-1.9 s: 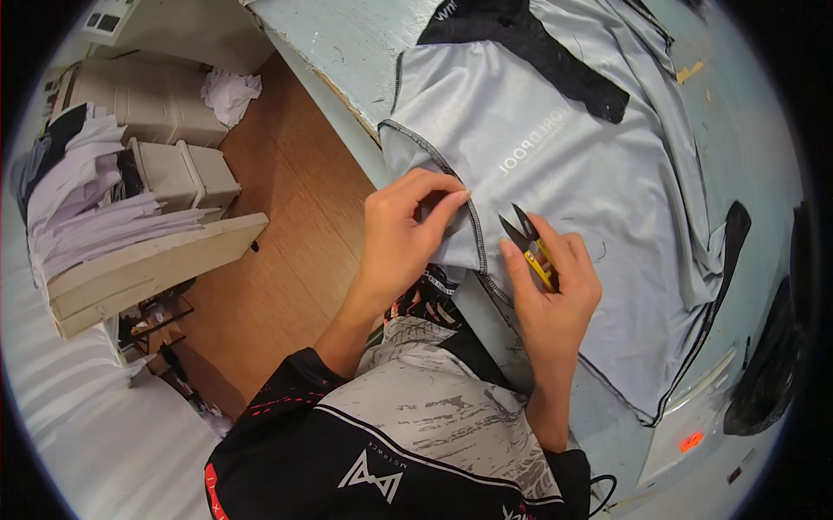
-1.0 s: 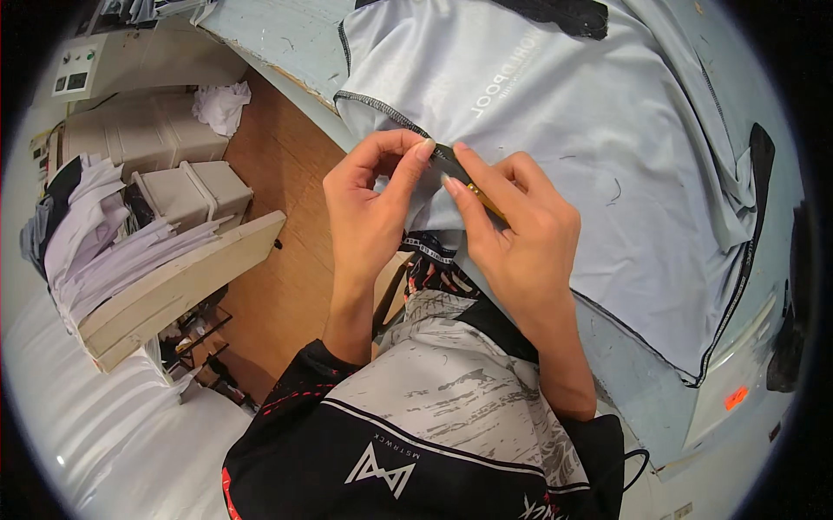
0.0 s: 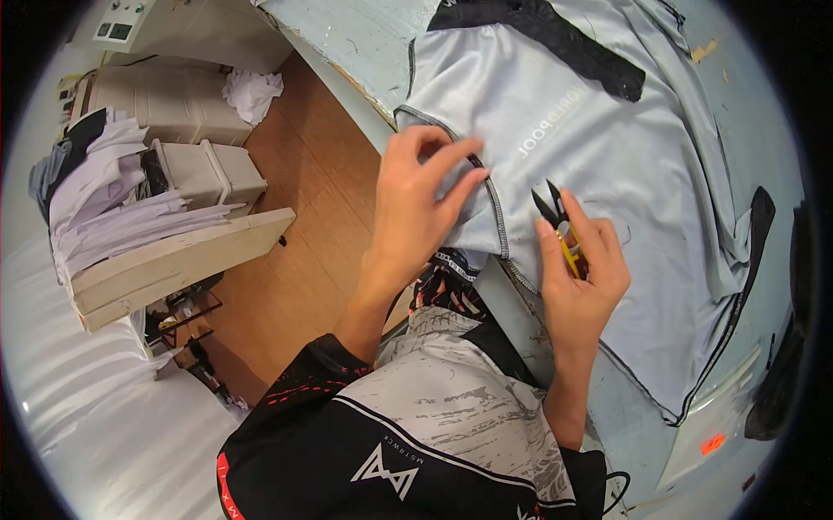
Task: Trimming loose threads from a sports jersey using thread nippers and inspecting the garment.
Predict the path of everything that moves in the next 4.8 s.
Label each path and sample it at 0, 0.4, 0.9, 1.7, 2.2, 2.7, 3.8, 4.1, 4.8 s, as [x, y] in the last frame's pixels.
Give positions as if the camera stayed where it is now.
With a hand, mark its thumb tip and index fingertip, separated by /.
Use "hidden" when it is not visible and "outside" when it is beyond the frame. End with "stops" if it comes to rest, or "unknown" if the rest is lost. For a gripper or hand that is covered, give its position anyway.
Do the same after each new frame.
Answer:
yellow thread nippers with black blades: [562, 234] [584, 240] [666, 287] [674, 234] [677, 230] [677, 233] [659, 87] [636, 92] [633, 100]
left hand: [473, 173]/[467, 156] [482, 170]/[458, 108] [629, 133]/[627, 99] [372, 159]/[369, 148] [632, 79]/[638, 68] [599, 41]/[577, 29] [596, 16]/[590, 19] outside [467, 31]/[453, 12]
right hand: [547, 227]/[567, 193] [569, 239]/[588, 206] [648, 275]/[668, 250] [657, 232]/[675, 202] [661, 226]/[678, 198] [658, 229]/[677, 199] [642, 79]/[650, 61] [620, 90]/[630, 66] [615, 97]/[627, 70]

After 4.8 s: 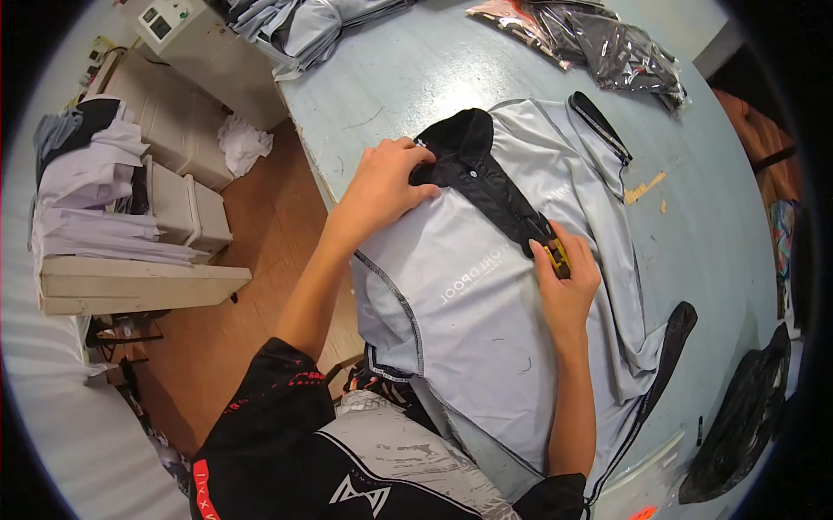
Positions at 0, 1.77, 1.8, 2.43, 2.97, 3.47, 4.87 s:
black sports jersey with light grey inside: [521, 312] [534, 312] [534, 312] [534, 312] [534, 312] [534, 312] [550, 382]
yellow thread nippers with black blades: [553, 250] [605, 257] [605, 259] [605, 280] [575, 317] [638, 395] outside
left hand: [433, 180]/[426, 160] [438, 140]/[439, 116] [429, 136]/[430, 111] [448, 250]/[461, 210] [484, 230]/[485, 206] [604, 210]/[614, 196] [615, 233]/[622, 204]
right hand: [538, 247]/[554, 225] [591, 249]/[597, 237] [596, 252]/[603, 240] [593, 271]/[602, 259] [565, 315]/[580, 303] [634, 393]/[659, 381] outside

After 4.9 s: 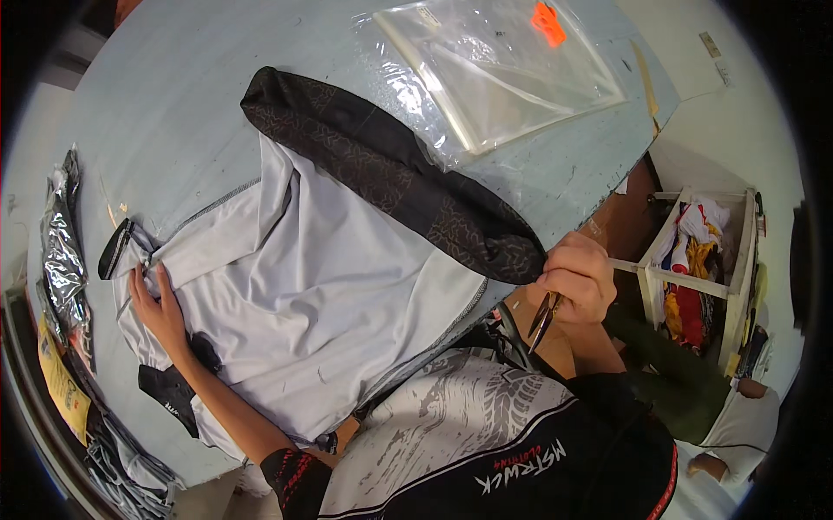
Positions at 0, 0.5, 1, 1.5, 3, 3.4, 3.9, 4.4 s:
black sports jersey with light grey inside: [319, 279] [275, 305] [258, 296] [254, 322] [259, 312] [249, 311] [254, 307] [243, 314]
yellow thread nippers with black blades: [543, 318] [643, 171] [135, 199] [161, 217] [156, 223] [156, 254] [153, 239] [156, 266]
left hand: [158, 273]/[138, 268] [162, 272]/[137, 275] [131, 237]/[129, 235] [128, 276]/[133, 267] stops
right hand: [524, 271]/[538, 271] [602, 158]/[614, 167] [122, 217]/[142, 225] [151, 235]/[156, 232] [150, 242]/[154, 236] [154, 265]/[143, 260] [148, 253]/[145, 244] [155, 272]/[132, 262]

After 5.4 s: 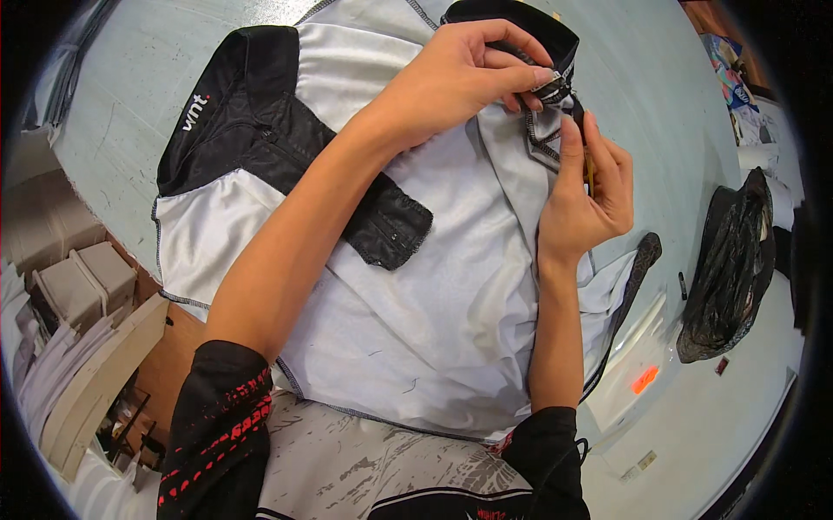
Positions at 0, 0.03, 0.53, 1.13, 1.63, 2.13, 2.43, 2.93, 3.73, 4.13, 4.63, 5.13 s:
yellow thread nippers with black blades: [587, 153] [586, 153] [574, 151] [571, 151] [569, 149] [576, 156] [572, 156] [588, 160] [603, 150] [590, 152] [602, 139] [607, 140]
left hand: [549, 81]/[545, 70] [549, 80]/[545, 70] [547, 82]/[546, 71] [548, 72]/[549, 68] [551, 77]/[550, 73] [544, 79]/[543, 71] [551, 81]/[550, 76] [551, 92]/[549, 73] [543, 82]/[546, 72] [547, 89]/[548, 79] [550, 97]/[554, 82] [536, 135]/[563, 126]
right hand: [563, 127]/[584, 112] [565, 128]/[586, 112] [549, 123]/[571, 106] [552, 124]/[573, 109] [552, 124]/[569, 108] [553, 130]/[573, 115] [550, 127]/[571, 110] [558, 134]/[581, 119] [561, 133]/[591, 110] [552, 133]/[577, 111] [583, 128]/[597, 111] [574, 122]/[573, 117]

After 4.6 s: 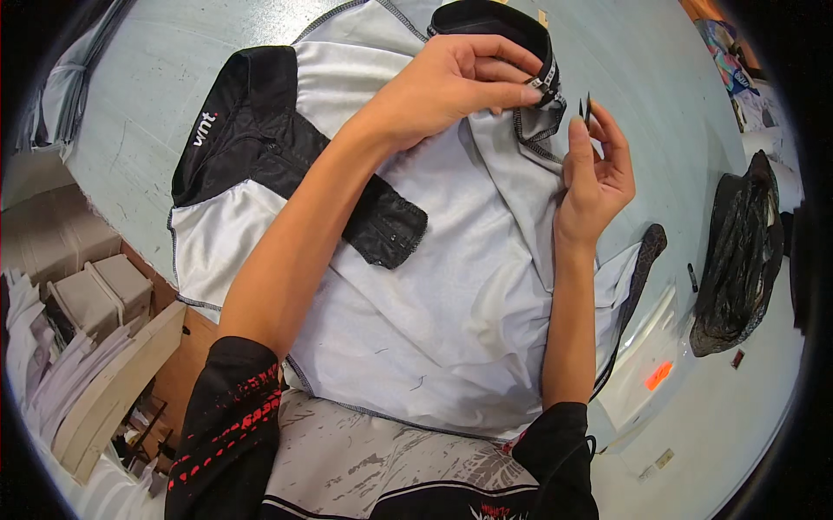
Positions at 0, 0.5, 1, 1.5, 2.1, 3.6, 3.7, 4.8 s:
black sports jersey with light grey inside: [449, 253] [456, 253] [456, 254] [457, 256] [431, 272] [452, 280] [460, 284] hidden
yellow thread nippers with black blades: [587, 130] [583, 128] [617, 149] [620, 150] [619, 170] [663, 315] stops
left hand: [537, 94]/[541, 79] [528, 132]/[553, 122] [546, 124]/[539, 102] [548, 150]/[562, 105] [558, 170]/[566, 111] [504, 84]/[494, 64] [501, 96]/[497, 70] unknown
right hand: [575, 123]/[587, 105] [565, 117]/[565, 112] [602, 126]/[590, 117] [610, 136]/[597, 122] [622, 143]/[596, 125] [632, 289]/[653, 286] [623, 294]/[641, 287] unknown

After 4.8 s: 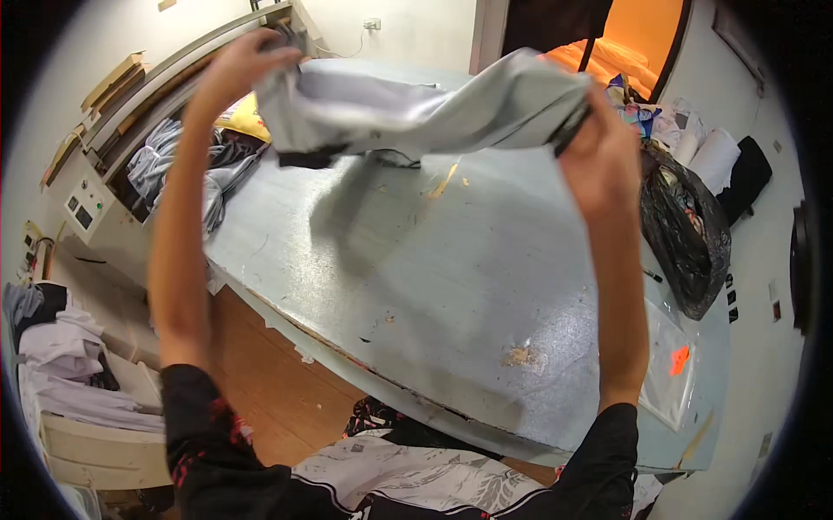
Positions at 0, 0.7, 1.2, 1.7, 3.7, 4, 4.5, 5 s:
black sports jersey with light grey inside: [423, 114] [439, 252] [384, 256] [377, 272] [475, 309] [470, 217] [562, 71] [442, 232]
left hand: [277, 51]/[262, 45] [373, 362]/[371, 356] [415, 339]/[413, 321] [409, 315]/[405, 295] [397, 295]/[405, 286] [316, 67]/[333, 68] outside [389, 286]/[377, 247]
right hand: [595, 87]/[568, 68] [415, 346]/[407, 337] [373, 307]/[361, 287] [384, 322]/[380, 303] [551, 305]/[530, 296] [662, 178]/[656, 177] unknown

